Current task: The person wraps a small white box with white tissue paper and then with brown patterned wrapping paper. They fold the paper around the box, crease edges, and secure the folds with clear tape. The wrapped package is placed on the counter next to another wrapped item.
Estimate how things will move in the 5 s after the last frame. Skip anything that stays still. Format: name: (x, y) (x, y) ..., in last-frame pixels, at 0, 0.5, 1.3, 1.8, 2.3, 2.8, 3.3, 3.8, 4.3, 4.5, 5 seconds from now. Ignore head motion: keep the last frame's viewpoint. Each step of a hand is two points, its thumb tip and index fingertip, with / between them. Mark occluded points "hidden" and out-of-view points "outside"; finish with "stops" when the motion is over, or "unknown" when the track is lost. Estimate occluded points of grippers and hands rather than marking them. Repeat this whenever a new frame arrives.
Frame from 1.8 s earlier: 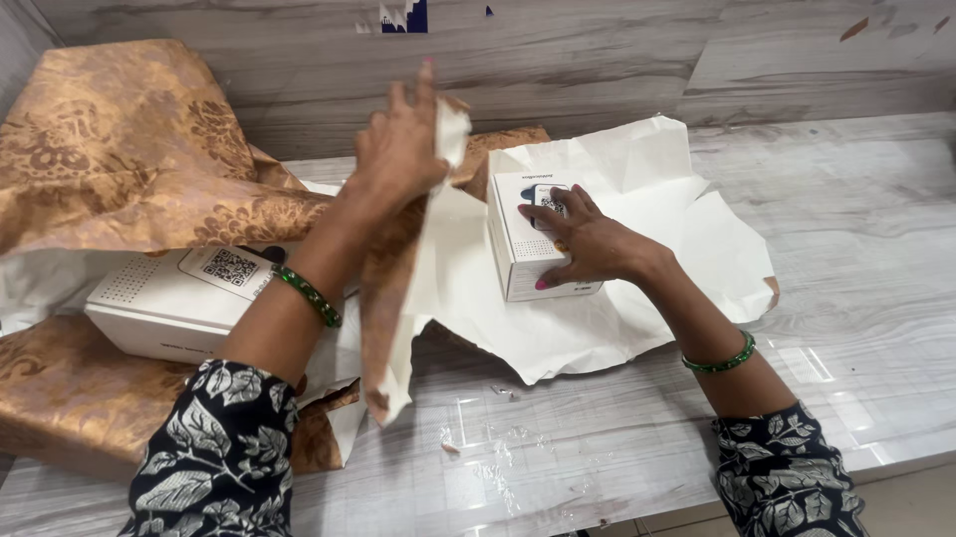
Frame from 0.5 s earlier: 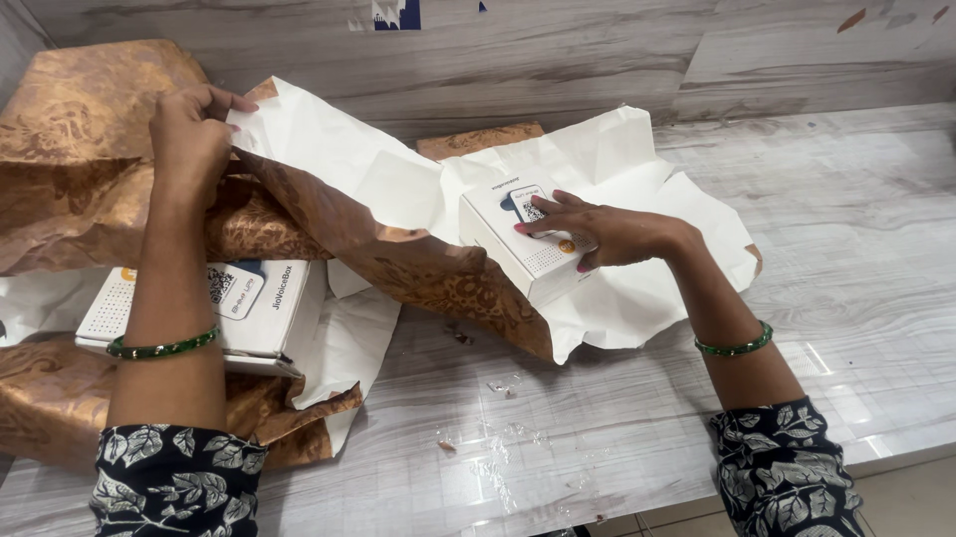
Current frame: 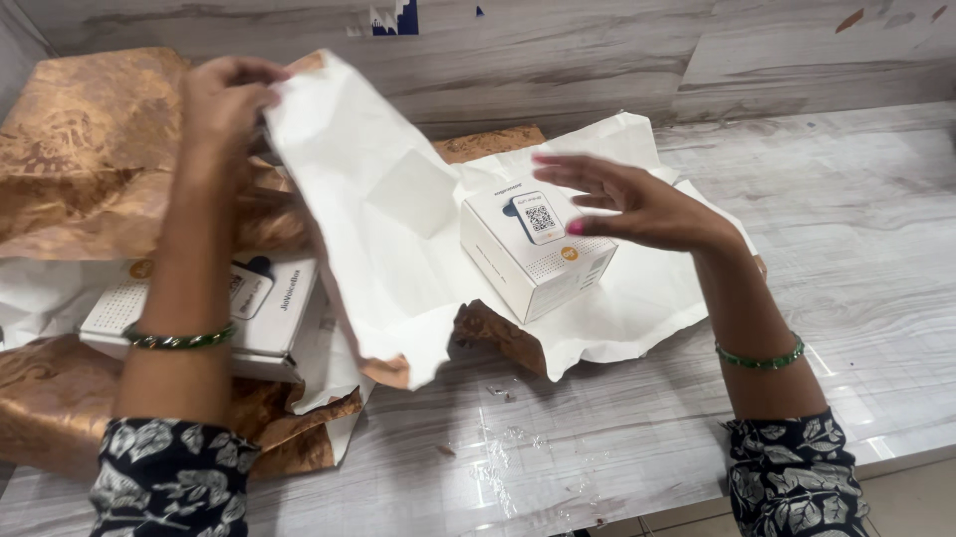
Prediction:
small white box: (538, 249) (538, 249) (538, 249) (547, 253) (561, 248) (599, 287) (567, 264) (567, 264) hidden hidden hidden
brown patterned wrapping paper with white underside: (471, 261) (542, 272) (540, 275) (525, 264) (493, 244) (525, 235) (527, 317) (521, 334) (560, 235) stops
left hand: (271, 102)/(282, 79) (454, 27)/(464, 20) (441, 153)/(415, 109) (355, 126)/(347, 113) (254, 133)/(253, 105) (331, 80)/(353, 47) (419, 160)/(441, 112) (476, 253)/(489, 226) (418, 306)/(418, 287) (418, 308)/(393, 322) (412, 300)/(398, 323)
right hand: (561, 232)/(539, 155) (564, 296)/(553, 284) (548, 290)/(558, 218) (578, 299)/(522, 214) (598, 288)/(539, 207) (572, 287)/(544, 208) (627, 352)/(574, 288) (539, 477)/(486, 442) (704, 274)/(690, 262) (713, 251)/(714, 259) (712, 248)/(695, 234)

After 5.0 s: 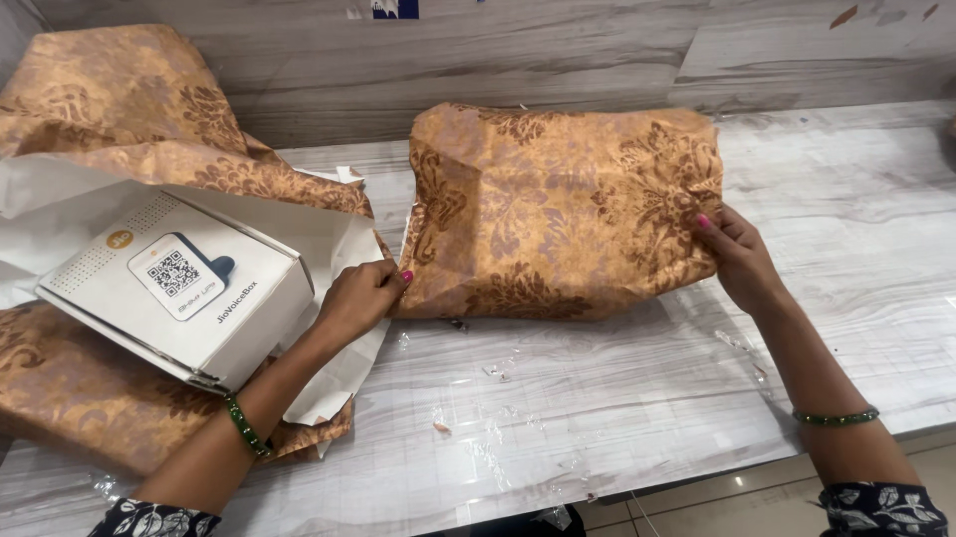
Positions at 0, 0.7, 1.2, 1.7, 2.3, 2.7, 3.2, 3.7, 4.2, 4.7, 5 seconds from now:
brown patterned wrapping paper with white underside: (562, 212) (555, 218) (543, 237) (536, 240) (533, 241) (531, 240) (537, 239) (537, 236) (522, 232) (528, 238) (534, 236)
left hand: (409, 275)/(395, 299) (407, 309)/(401, 291) (415, 327)/(405, 310) (583, 284)/(582, 216) (534, 201)/(531, 194) (473, 192)/(439, 179) (489, 213)/(446, 213) (501, 217)/(470, 221) (476, 219)/(415, 181) (526, 198)/(503, 221) (522, 194)/(499, 222)
right hand: (704, 227)/(687, 215) (690, 303)/(676, 285) (684, 307)/(722, 324) (701, 272)/(714, 277) (542, 221)/(553, 189) (565, 201)/(588, 175) (588, 204)/(620, 184) (591, 200)/(612, 175) (550, 220)/(547, 191) (565, 205)/(574, 190) (570, 203)/(600, 175)

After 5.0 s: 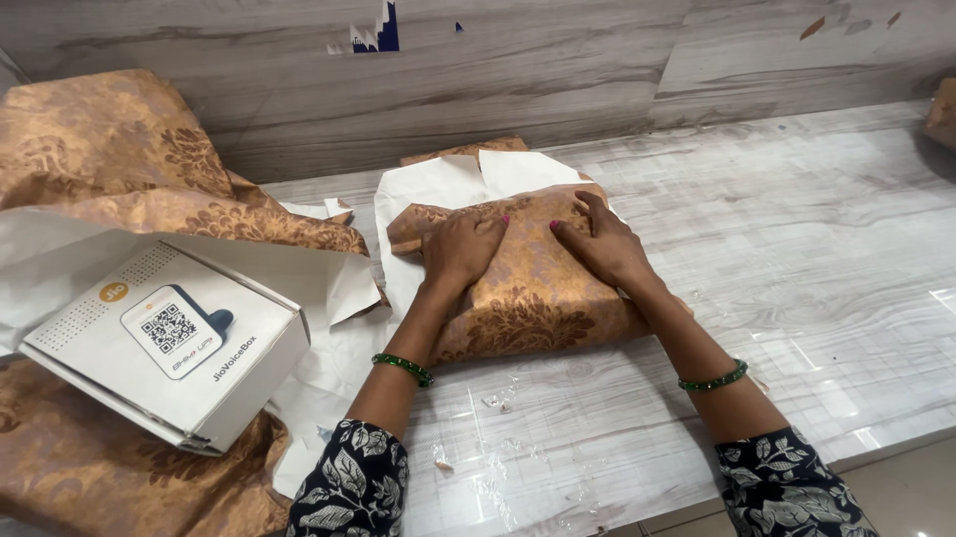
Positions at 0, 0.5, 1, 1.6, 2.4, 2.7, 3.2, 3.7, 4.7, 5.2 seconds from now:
small white box: hidden hidden hidden hidden hidden hidden (488, 260) (500, 274) (537, 304) (510, 290)
brown patterned wrapping paper with white underside: (520, 261) (521, 259) (516, 263) (503, 280) (529, 331) (516, 314) (529, 325) (516, 311) (528, 327) (525, 319)
left hand: (505, 219)/(484, 248) (504, 214)/(484, 247) (493, 266)/(440, 228) (470, 402)/(435, 361) (490, 261)/(478, 186) (507, 301)/(486, 229) (418, 183)/(429, 148) (455, 241)/(464, 214) (525, 381)/(553, 264) (474, 349)/(513, 226)
right hand: (554, 227)/(581, 196) (585, 198)/(599, 198) (599, 205)/(606, 197) (591, 227)/(579, 249) (578, 389)/(545, 361) (529, 396)/(504, 372) (630, 246)/(649, 202) (688, 276)/(672, 274) (605, 267)/(592, 241) (582, 381)/(571, 301)

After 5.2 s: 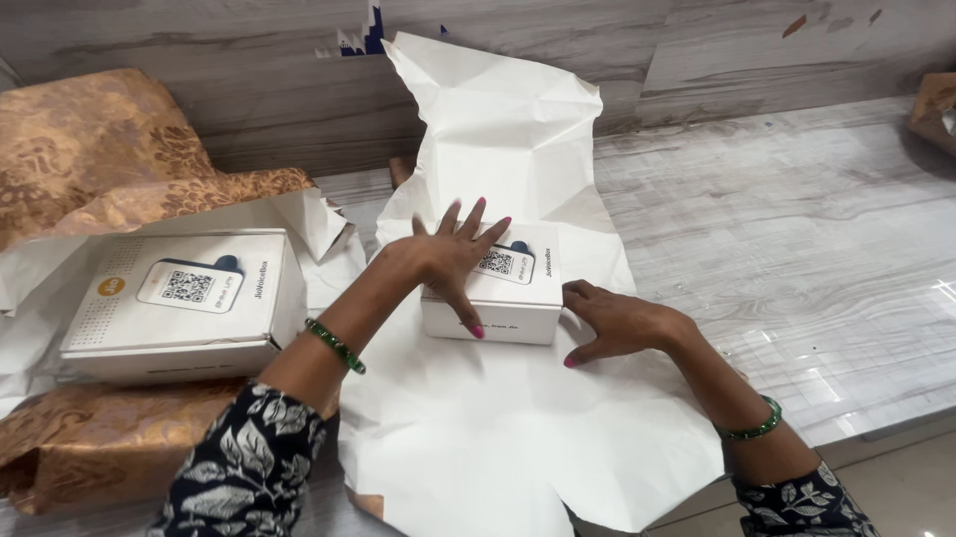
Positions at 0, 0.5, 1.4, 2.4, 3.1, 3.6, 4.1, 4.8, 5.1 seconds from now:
small white box: (499, 283) (493, 172) (506, 241) hidden hidden hidden hidden hidden hidden
brown patterned wrapping paper with white underside: (515, 313) (510, 303) (510, 310) (499, 200) (500, 218) (502, 242) (493, 241) (507, 237) (505, 235)
left hand: (465, 341)/(501, 223) (477, 240)/(490, 107) outside/(556, 463) (444, 139)/(453, 100) (532, 222)/(514, 189) (530, 258)/(517, 218) (528, 259)/(516, 215) (434, 198)/(429, 200) (393, 224)/(360, 239)
right hand: (571, 370)/(560, 294) (574, 368)/(553, 314) (599, 334)/(579, 300) (618, 205)/(656, 159) (560, 199)/(561, 182) (604, 219)/(613, 216) (575, 223)/(574, 198) (475, 244)/(497, 207) (477, 243)/(499, 213)

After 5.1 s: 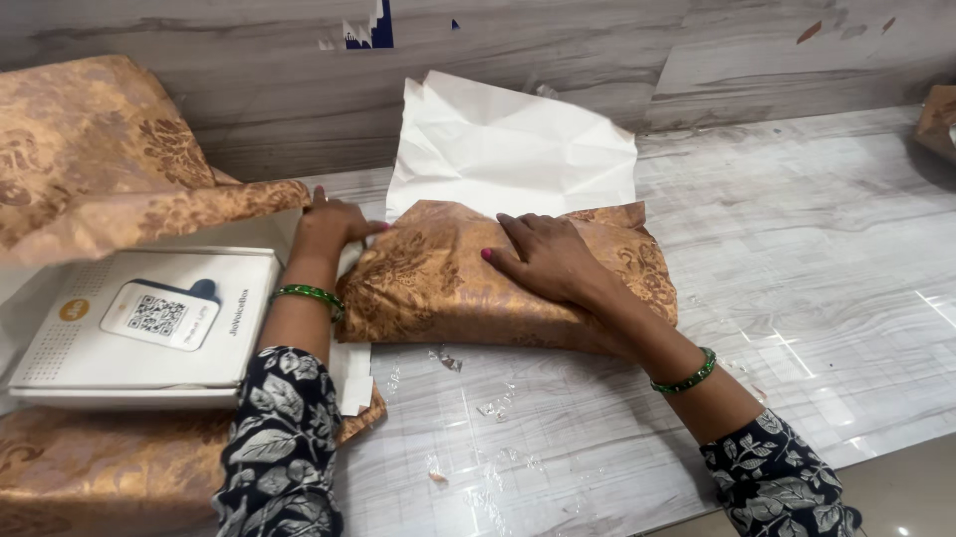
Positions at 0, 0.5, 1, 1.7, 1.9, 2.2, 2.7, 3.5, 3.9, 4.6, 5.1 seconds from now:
brown patterned wrapping paper with white underside: (511, 242) (517, 240) (510, 243) (512, 252) (512, 252) (511, 251) (510, 247) (512, 275) (509, 278) (508, 273) (517, 280)
left hand: (395, 228)/(360, 242) (495, 210)/(471, 244) (459, 202)/(438, 221) (549, 246)/(515, 238) (549, 248)/(516, 239) (549, 246)/(518, 239) (546, 238)/(514, 232) (516, 249)/(496, 242) (499, 266)/(479, 246) (499, 279)/(482, 237) (453, 311)/(447, 282)
right hand: (487, 254)/(508, 223) (484, 252)/(507, 224) (486, 244)/(534, 258) (577, 218)/(600, 260) (588, 221)/(602, 255) (627, 183)/(636, 198) (602, 156)/(634, 142) (658, 274)/(640, 287) (643, 304)/(621, 273) (550, 340)/(566, 308) (568, 345)/(550, 327)

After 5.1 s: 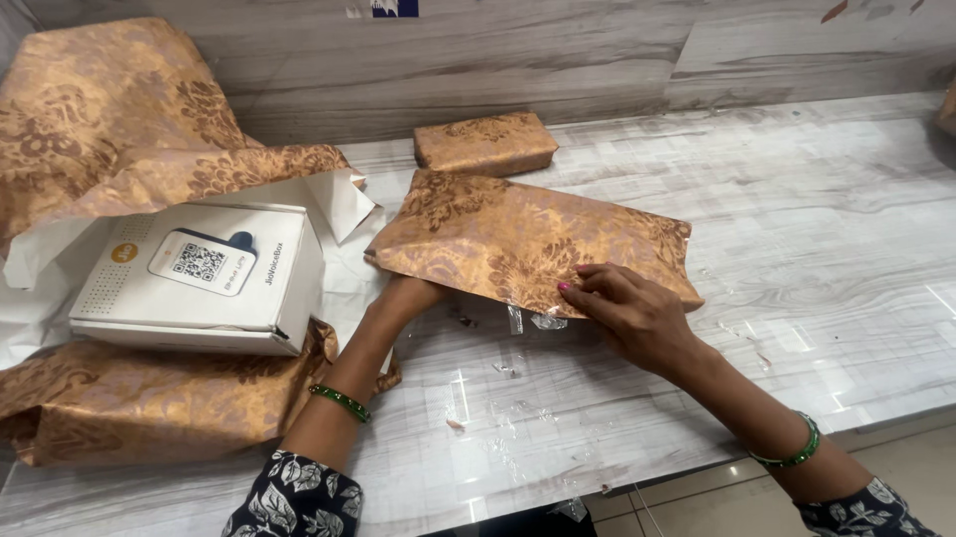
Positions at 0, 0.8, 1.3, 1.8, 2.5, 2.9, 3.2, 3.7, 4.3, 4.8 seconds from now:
brown patterned wrapping paper with white underside: (530, 246) (539, 244) (541, 247) (539, 246) (540, 240) (538, 231) (544, 207) (552, 197) (554, 210) (548, 206)
left hand: (467, 273)/(462, 245) (614, 207)/(615, 182) (593, 234)/(582, 187) (570, 255)/(560, 199) (501, 297)/(542, 211) (510, 283)/(547, 198) (522, 257)/(542, 169) (518, 233)/(547, 156) (525, 232)/(559, 154) (533, 226)/(554, 168)
right hand: (579, 305)/(562, 287) (582, 308)/(561, 291) (581, 303)/(578, 282) (557, 285)/(574, 202) (558, 296)/(573, 205) (567, 278)/(570, 190) (578, 234)/(572, 166) (575, 251)/(573, 139) (608, 237)/(585, 162) (561, 204)/(561, 188)

